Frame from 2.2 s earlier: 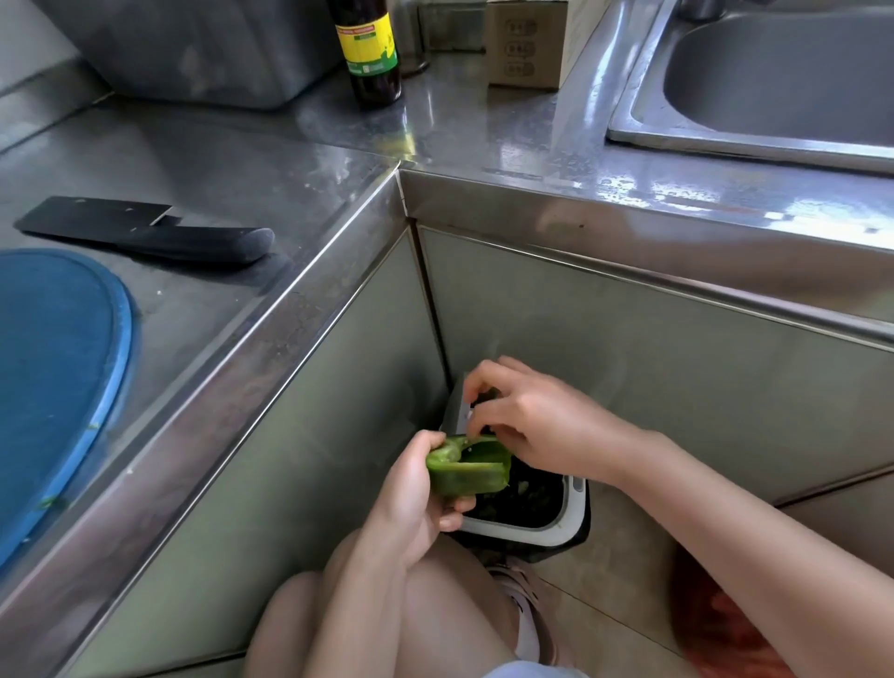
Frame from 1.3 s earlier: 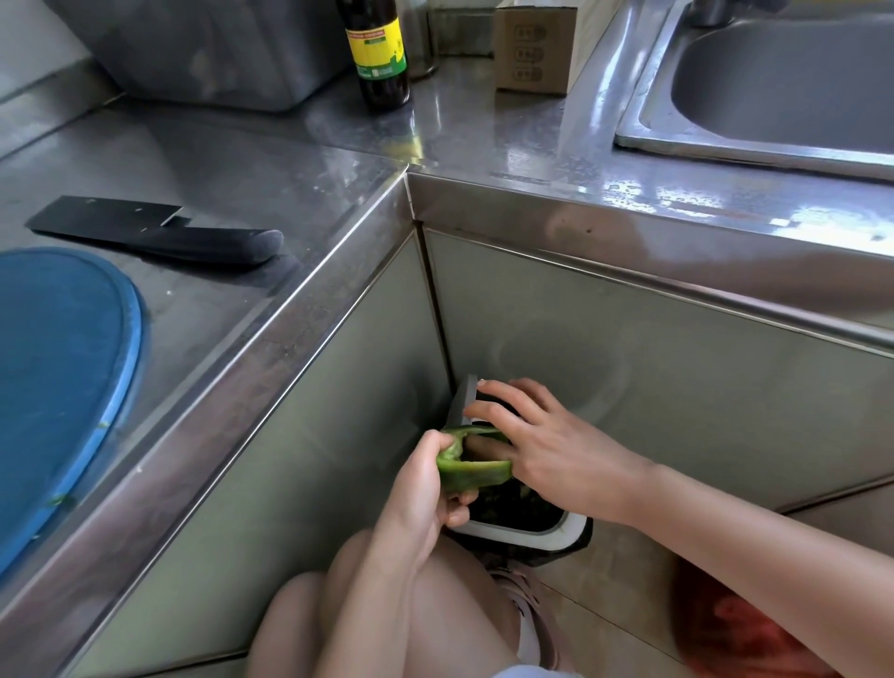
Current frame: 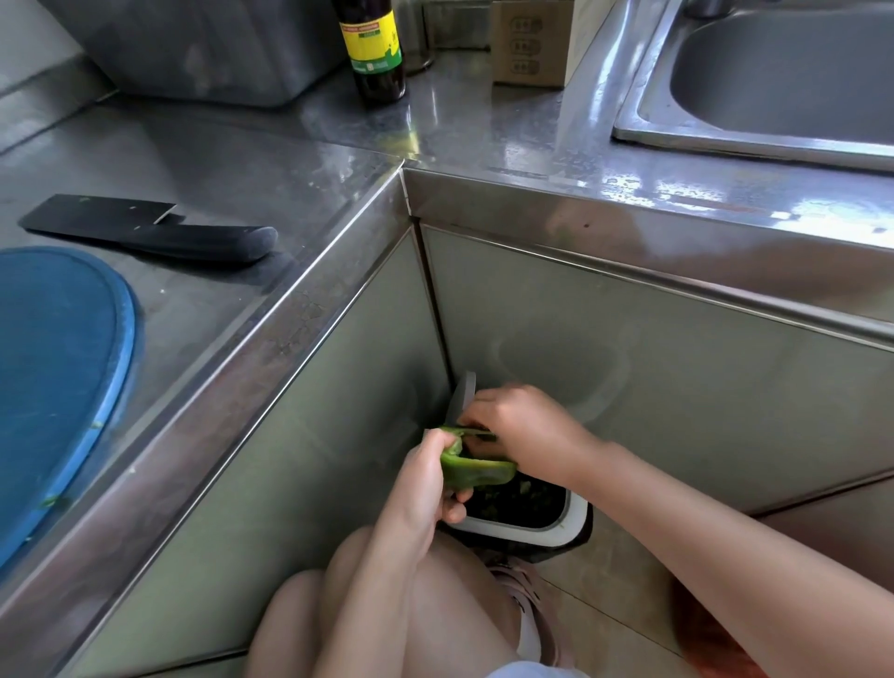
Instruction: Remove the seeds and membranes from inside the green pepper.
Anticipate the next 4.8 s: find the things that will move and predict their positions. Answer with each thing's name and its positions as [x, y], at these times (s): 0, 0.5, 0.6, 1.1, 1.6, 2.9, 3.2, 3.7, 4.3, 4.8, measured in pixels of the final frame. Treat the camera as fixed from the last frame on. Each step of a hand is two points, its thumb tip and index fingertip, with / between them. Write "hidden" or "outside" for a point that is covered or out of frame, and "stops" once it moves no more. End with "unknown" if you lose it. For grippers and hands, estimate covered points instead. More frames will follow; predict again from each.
green bell pepper half: [474, 460] [473, 457] [474, 457] [477, 465] [478, 458] [490, 457] [505, 460] [500, 470] [489, 474] [503, 456]
left hand: [452, 441]/[461, 458] [447, 438]/[472, 447] [448, 439]/[471, 448] [454, 444]/[470, 458] [462, 442]/[488, 435] [483, 466]/[511, 420] [520, 484]/[527, 426] [471, 425]/[522, 433] [496, 446]/[521, 433] [551, 496]/[521, 410]
right hand: [469, 442]/[472, 433] [507, 405]/[478, 405] [499, 402]/[475, 402] [468, 435]/[459, 428] [507, 396]/[482, 395] [531, 420]/[518, 421] [509, 392]/[495, 379] [492, 452]/[474, 422] [494, 460]/[502, 448] [514, 463]/[518, 414]

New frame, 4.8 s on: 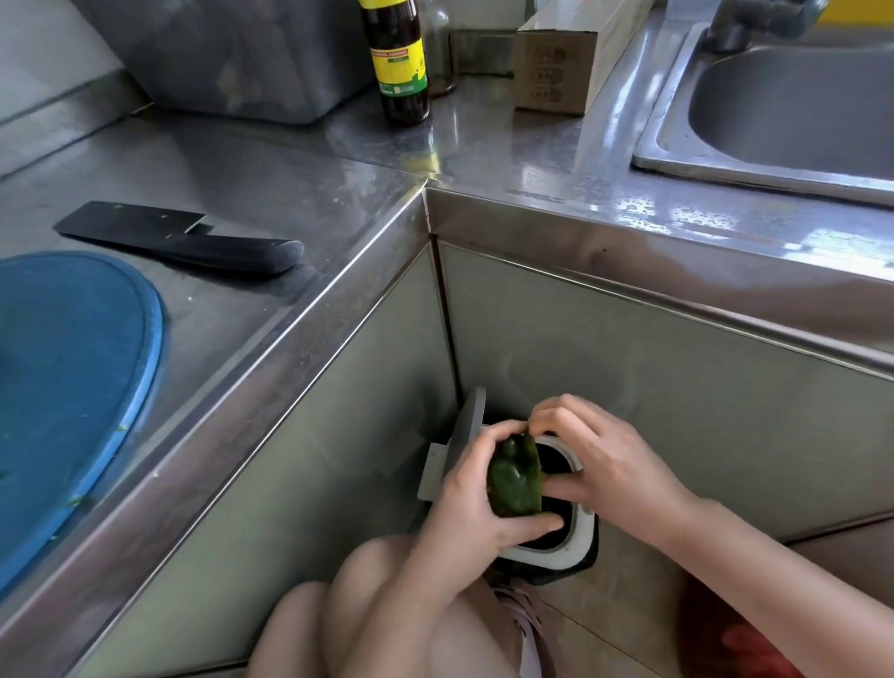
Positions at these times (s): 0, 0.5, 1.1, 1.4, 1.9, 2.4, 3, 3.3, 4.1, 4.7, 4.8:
green bell pepper half: [514, 475] [516, 466] [495, 465] [483, 463] [451, 423] [463, 426] [433, 422] [431, 426] [420, 419] [429, 421] [428, 421]
left hand: [561, 518]/[534, 429] [566, 520]/[528, 422] [538, 480]/[520, 426] [525, 470]/[510, 426] [476, 467]/[448, 385] [483, 464]/[458, 383] [426, 463]/[425, 368] [420, 464]/[423, 369] [409, 467]/[403, 368] [407, 461]/[414, 368] [411, 466]/[415, 372]
right hand: [525, 483]/[530, 433] [538, 450]/[523, 421] [498, 451]/[484, 414] [489, 436]/[472, 417] [520, 411]/[508, 408] [483, 422]/[480, 418] [517, 419]/[516, 420] [515, 393]/[516, 393] [497, 414]/[509, 417] [467, 398]/[463, 389] [445, 418]/[440, 402]

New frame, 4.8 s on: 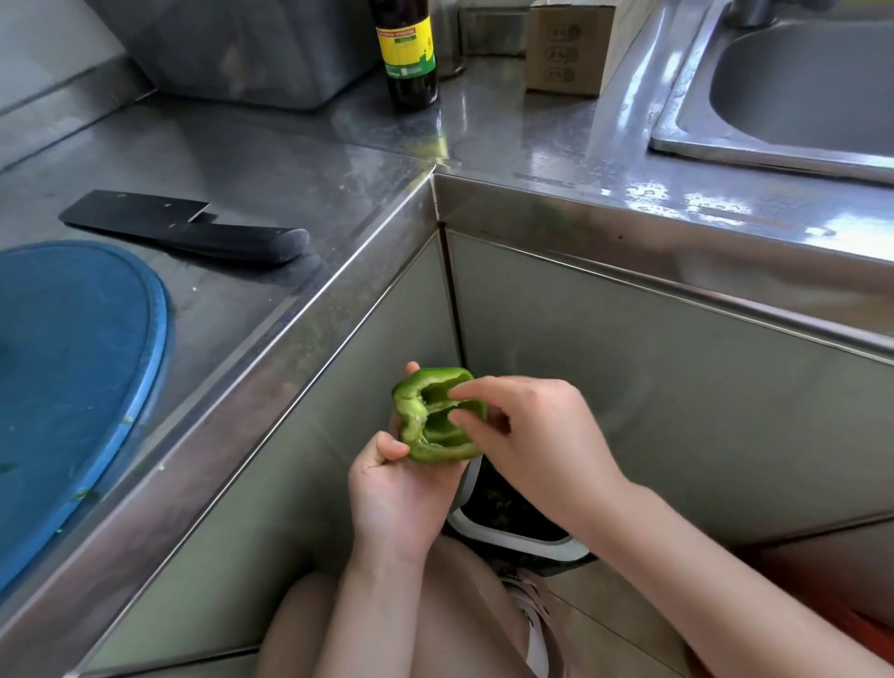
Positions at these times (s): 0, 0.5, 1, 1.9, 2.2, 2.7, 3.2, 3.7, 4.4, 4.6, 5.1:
green bell pepper half: [436, 414] [424, 415] [425, 417] [436, 408] [446, 419] [435, 417] [442, 418] [449, 438] hidden outside outside
left hand: [419, 459]/[423, 364] [420, 450]/[421, 373] [427, 441]/[434, 369] [441, 447]/[441, 363] [436, 450]/[451, 380] [413, 450]/[415, 362] [415, 458]/[420, 365] [430, 450]/[445, 375] outside outside outside
right hand: [453, 411]/[448, 394] [433, 404]/[412, 388] [444, 420]/[431, 420] [429, 442]/[435, 441] [439, 457]/[457, 453] [514, 436]/[519, 425] [545, 447]/[515, 438] [532, 389]/[521, 386] [127, 223]/[168, 267] [47, 326]/[87, 322] [96, 338]/[87, 316]

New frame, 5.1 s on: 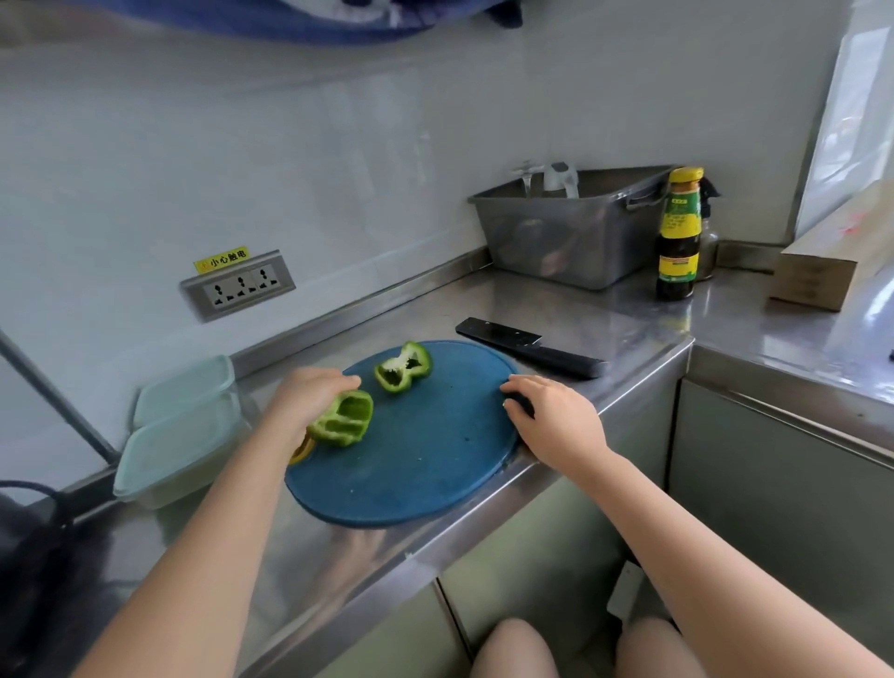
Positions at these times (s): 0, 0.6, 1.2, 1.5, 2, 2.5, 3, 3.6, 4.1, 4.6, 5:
green bell pepper half: [402, 368] [423, 365] [657, 407] [728, 462] [756, 552] [725, 561] [719, 549] [706, 559] [722, 564] [718, 561] [740, 589]
left hand: [362, 379]/[348, 376] [433, 382]/[416, 344] [674, 454]/[662, 365] [761, 510]/[741, 423] [810, 606]/[761, 518] [753, 608]/[709, 511] [741, 584]/[733, 541] [726, 582]/[750, 568] [729, 585]/[753, 564] [725, 566]/[746, 553] [738, 578]/[770, 573]
right hand: [509, 394]/[499, 383] [517, 395]/[517, 400] [675, 425]/[677, 377] [743, 464]/[768, 456] [801, 558]/[808, 575] [764, 551]/[782, 565] [745, 538]/[749, 525] [743, 593]/[733, 578] [741, 537]/[735, 528] [738, 549]/[708, 522] [750, 589]/[748, 589]

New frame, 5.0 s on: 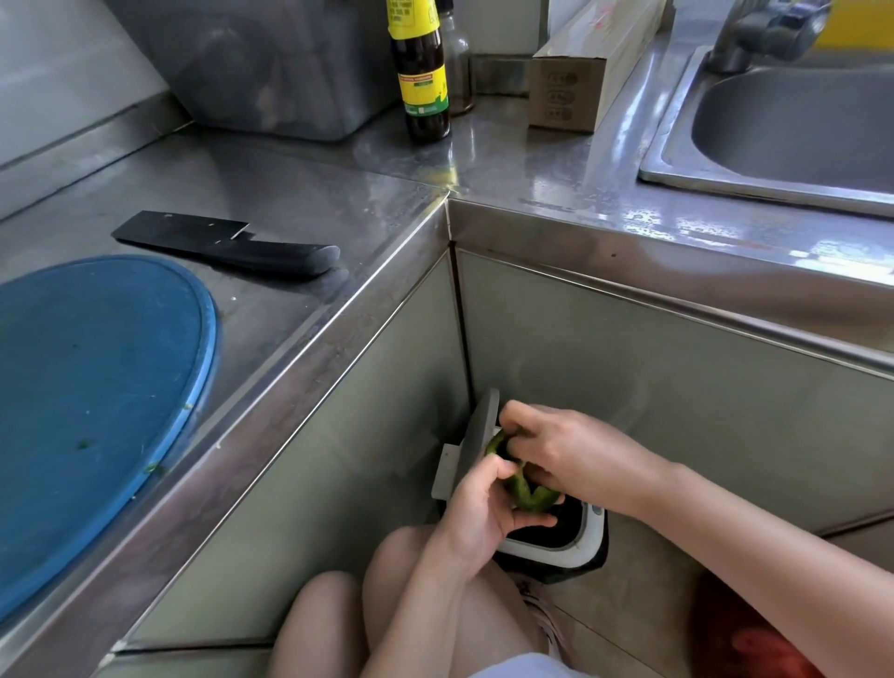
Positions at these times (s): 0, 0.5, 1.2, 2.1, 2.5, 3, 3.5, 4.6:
green bell pepper half: [521, 475] [520, 476] [494, 447] [498, 447] [502, 453] [492, 442] [497, 451] [484, 443]
left hand: [518, 467]/[547, 445] [514, 464]/[547, 450] [499, 453]/[510, 423] [499, 446]/[509, 411] [502, 448]/[514, 417] [479, 439]/[503, 411] [498, 453]/[503, 404] [473, 451]/[482, 388]
right hand: [532, 465]/[530, 467] [535, 482]/[526, 479] [523, 409]/[512, 403] [500, 450]/[499, 429] [505, 465]/[510, 451] [512, 394]/[499, 390] [495, 424]/[508, 434] [478, 423]/[472, 397]

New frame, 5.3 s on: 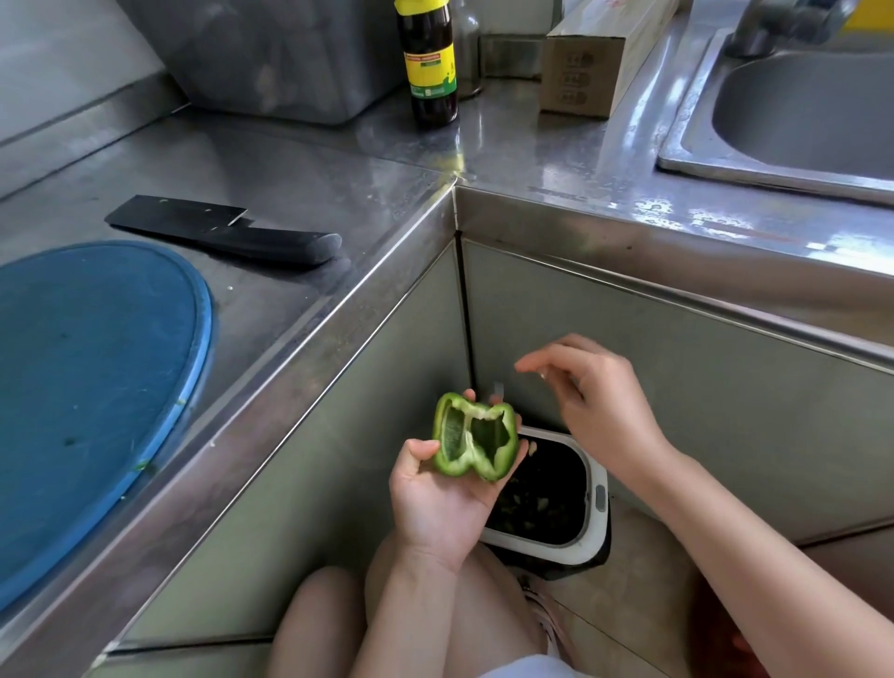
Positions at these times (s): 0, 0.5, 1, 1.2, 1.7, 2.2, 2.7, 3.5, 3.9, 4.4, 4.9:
green bell pepper half: [475, 436] [468, 436] [462, 441] [464, 445] [456, 433] [459, 430] [461, 433] [460, 429] [461, 428] [470, 431] [472, 430]
left hand: [462, 449]/[486, 391] [469, 429]/[474, 392] [465, 427]/[469, 401] [464, 428]/[470, 401] [423, 404]/[454, 385] [423, 404]/[456, 396] [440, 402]/[468, 395] [454, 419]/[468, 386] [452, 416]/[463, 384] [463, 416]/[473, 387] [470, 420]/[476, 388]
right hand: [553, 370]/[521, 364] [458, 446]/[469, 456] [476, 439]/[460, 449] [477, 449]/[462, 461] [523, 415]/[512, 407] [543, 405]/[503, 398] [479, 455]/[450, 424] [448, 421]/[446, 413] [453, 426]/[445, 432] [459, 420]/[456, 416] [467, 431]/[472, 439]

